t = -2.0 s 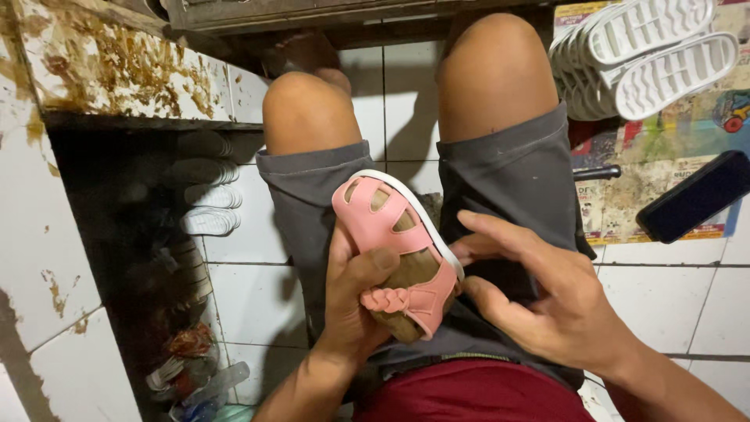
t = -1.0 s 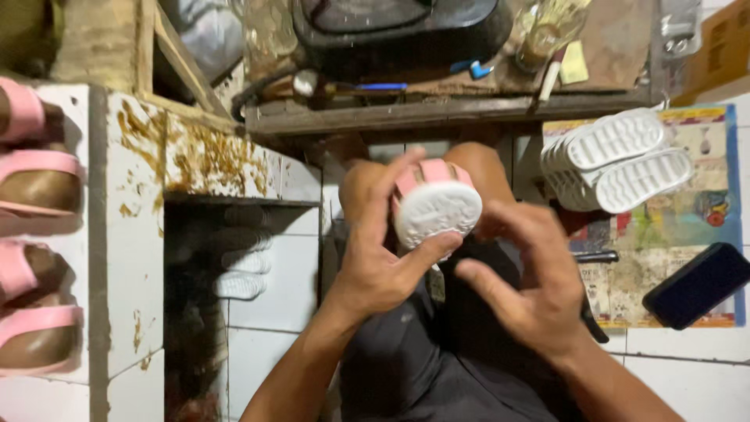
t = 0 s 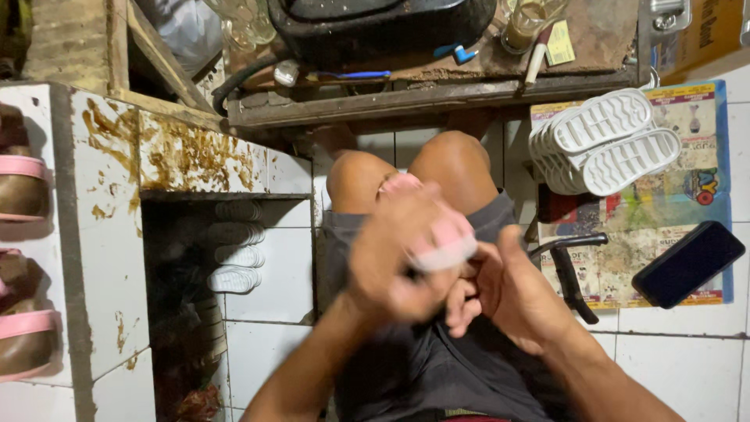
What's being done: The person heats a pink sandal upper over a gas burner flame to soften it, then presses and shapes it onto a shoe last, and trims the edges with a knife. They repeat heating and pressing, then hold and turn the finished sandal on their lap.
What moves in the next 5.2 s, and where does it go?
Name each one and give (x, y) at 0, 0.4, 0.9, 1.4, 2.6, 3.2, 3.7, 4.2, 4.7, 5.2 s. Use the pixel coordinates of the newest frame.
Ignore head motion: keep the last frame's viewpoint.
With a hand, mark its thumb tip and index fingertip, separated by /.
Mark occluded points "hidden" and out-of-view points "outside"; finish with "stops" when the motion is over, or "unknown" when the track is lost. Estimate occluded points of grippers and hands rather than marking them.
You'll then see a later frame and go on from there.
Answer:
pink sandal with white sole on a wooden last: (431, 229) (407, 282) (422, 314) (433, 322) (421, 308) (496, 311) (450, 296) (429, 284) (433, 285) (427, 276)
black cobbler's hammer: (562, 253) (562, 253) (562, 253) (562, 253) (562, 253) (562, 253) (562, 253) (563, 256) (516, 228) (527, 253)
left hand: (459, 255)/(439, 212) (360, 265)/(390, 212) (429, 331)/(421, 260) (459, 353)/(440, 284) (445, 325)/(421, 260) (436, 278)/(457, 264) (437, 287)/(435, 230) (399, 264)/(415, 226) (443, 282)/(442, 244) (419, 267)/(436, 230)
right hand: (503, 233)/(440, 253) (444, 350)/(443, 263) (464, 305)/(452, 263) (470, 310)/(460, 283) (461, 320)/(456, 279) (542, 350)/(496, 246) (528, 264)/(529, 222) (559, 248)/(567, 230) (493, 276)/(472, 257) (506, 306)/(486, 284)

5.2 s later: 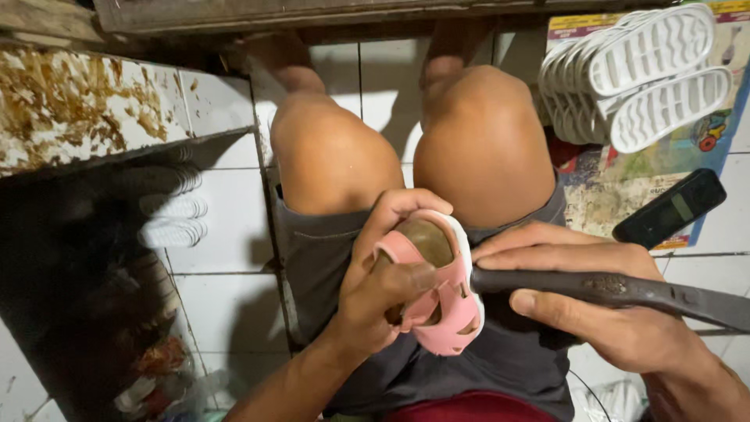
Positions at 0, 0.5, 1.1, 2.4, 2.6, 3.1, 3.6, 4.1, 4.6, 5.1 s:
pink sandal with white sole on a wooden last: (434, 281) (433, 286) (430, 274) (482, 313) (463, 306) (443, 309) (441, 306) (440, 290) (437, 277) (433, 274)
black cobbler's hammer: (607, 290) (616, 326) (639, 373) (657, 244) (640, 226) (622, 288) (600, 328) (611, 344) (587, 370) (587, 326)
left hand: (425, 273)/(441, 210) (398, 254)/(425, 195) (369, 228)/(407, 189) (492, 344)/(475, 283) (488, 339)/(476, 279) (449, 283)/(467, 265) (445, 269)/(460, 252) (433, 257)/(454, 237) (451, 269)/(447, 231) (449, 263)/(445, 227)
right hand: (525, 304)/(497, 272) (545, 331)/(503, 299) (549, 338)/(507, 297) (569, 297)/(518, 276) (564, 275)/(513, 256) (542, 306)/(511, 271) (538, 342)/(502, 309) (543, 347)/(507, 318) (511, 341)/(497, 300) (518, 318)/(497, 282)

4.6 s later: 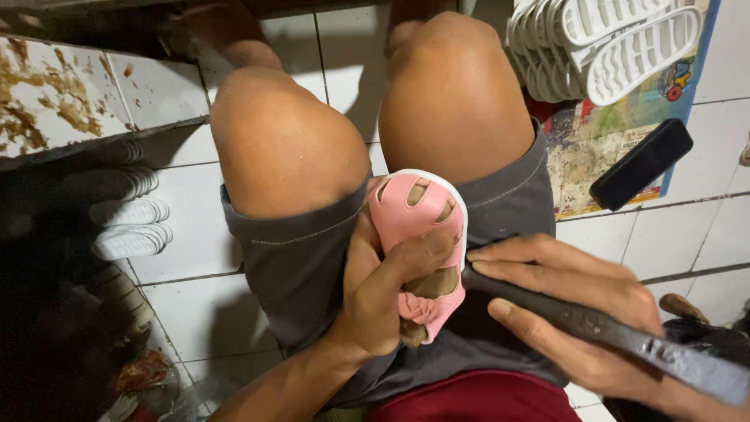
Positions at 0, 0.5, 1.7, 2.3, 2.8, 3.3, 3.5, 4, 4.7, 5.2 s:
pink sandal with white sole on a wooden last: (422, 249) (417, 246) (429, 262) (426, 250) (443, 258) (455, 261) (445, 262) (471, 263) (373, 269) (383, 185)
black cobbler's hammer: (592, 325) (596, 281) (623, 257) (622, 221) (651, 216) (653, 194) (653, 221) (658, 187) (652, 208) (566, 285)
left hand: (436, 238)/(427, 199) (434, 232)/(424, 195) (421, 217)/(439, 196) (454, 254)/(432, 214) (479, 287)/(445, 233) (488, 288)/(454, 233) (481, 289)/(450, 239) (485, 295)/(456, 221) (401, 335)/(323, 161) (365, 150)/(333, 124)
right hand: (504, 307)/(486, 267) (509, 282)/(484, 247) (516, 255)/(494, 214) (543, 228)/(508, 198) (559, 258)/(508, 220) (567, 253)/(509, 231) (560, 263)/(515, 226) (557, 260)/(521, 236) (630, 212)/(552, 193) (522, 276)/(490, 219)

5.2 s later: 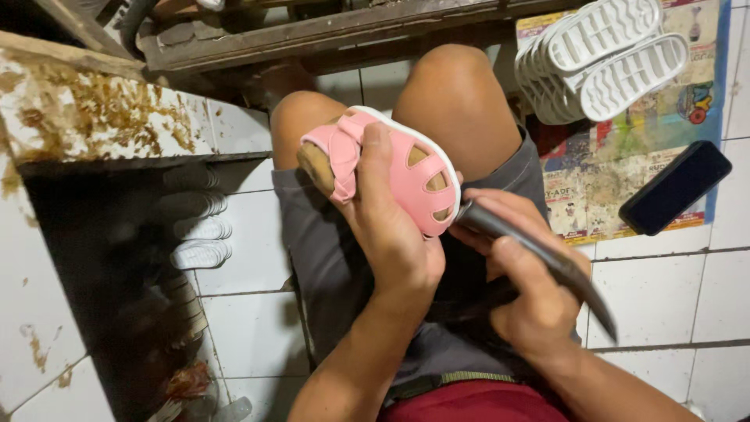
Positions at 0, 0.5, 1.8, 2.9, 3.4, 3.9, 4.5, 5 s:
pink sandal with white sole on a wooden last: (387, 171) (376, 177) (407, 196) (401, 220) (399, 218) (408, 224) (462, 229) (488, 225)
black cobbler's hammer: (546, 258) (564, 254) (599, 206) (562, 208) (568, 219) (603, 212) (568, 196) (565, 196)
left hand: (371, 141)/(351, 127) (398, 169)/(330, 135) (421, 215)/(386, 146) (410, 218)/(409, 164) (408, 218)/(407, 164) (435, 249)/(430, 188) (513, 312)/(465, 163) (540, 303)/(486, 158)
right hand: (503, 247)/(480, 206) (500, 250)/(475, 221) (541, 240)/(500, 225) (477, 225)/(454, 206) (487, 239)/(464, 218) (490, 232)/(461, 213) (552, 190)/(567, 163) (501, 305)/(549, 211)

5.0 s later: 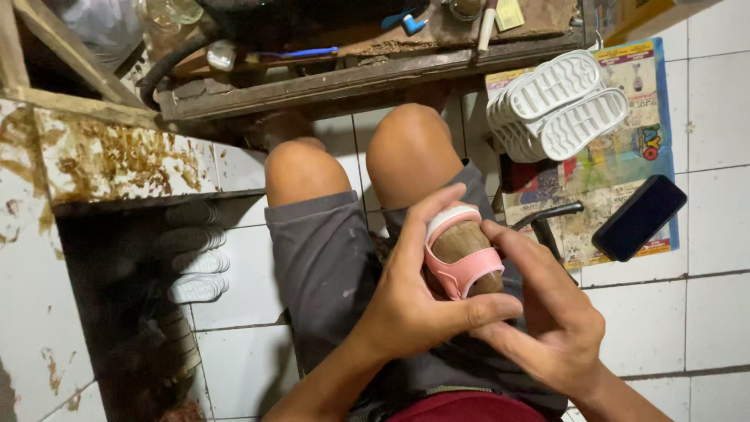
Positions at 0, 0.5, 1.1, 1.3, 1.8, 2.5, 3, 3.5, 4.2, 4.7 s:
pink sandal with white sole on a wooden last: (462, 253) (463, 301) (460, 311) (458, 312) (451, 327) (456, 315) (464, 328) (462, 331) (458, 322) (474, 183)
left hand: (505, 319)/(458, 196) (498, 364)/(486, 260) (493, 365)/(472, 275) (491, 365)/(474, 280) (484, 380)/(462, 293) (483, 367)/(435, 227) (494, 373)/(442, 232) (492, 407)/(460, 258) (492, 398)/(466, 272) (488, 210)/(489, 158)
right hand: (477, 325)/(510, 240) (470, 362)/(473, 224) (471, 373)/(458, 245) (469, 373)/(458, 246) (461, 390)/(446, 269) (470, 380)/(459, 267) (474, 401)/(443, 281) (486, 412)/(475, 236) (466, 382)/(448, 264) (503, 266)/(546, 171)

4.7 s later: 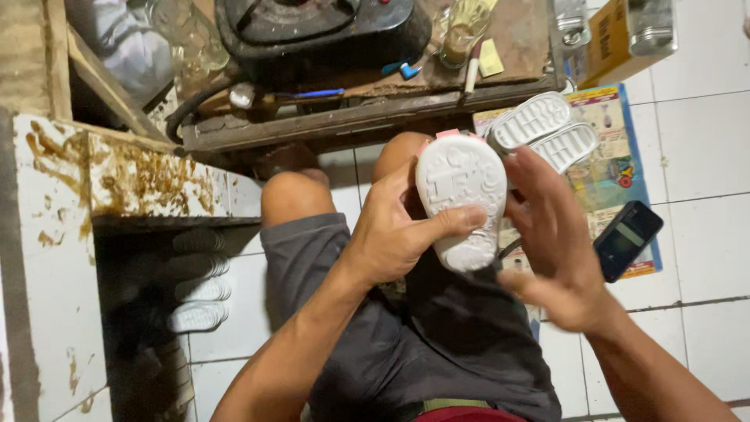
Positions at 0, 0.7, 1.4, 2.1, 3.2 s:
pink sandal with white sole on a wooden last: (462, 199) (475, 246) (485, 268) (480, 272) (467, 304)
left hand: (474, 221)/(473, 179) (473, 263)/(472, 217) (446, 251)/(466, 207) (494, 287)/(440, 250) (471, 307)/(428, 268)
right hand: (489, 271)/(518, 185) (484, 268)/(483, 206) (484, 319)/(500, 256) (467, 313)/(518, 279) (466, 341)/(509, 305)

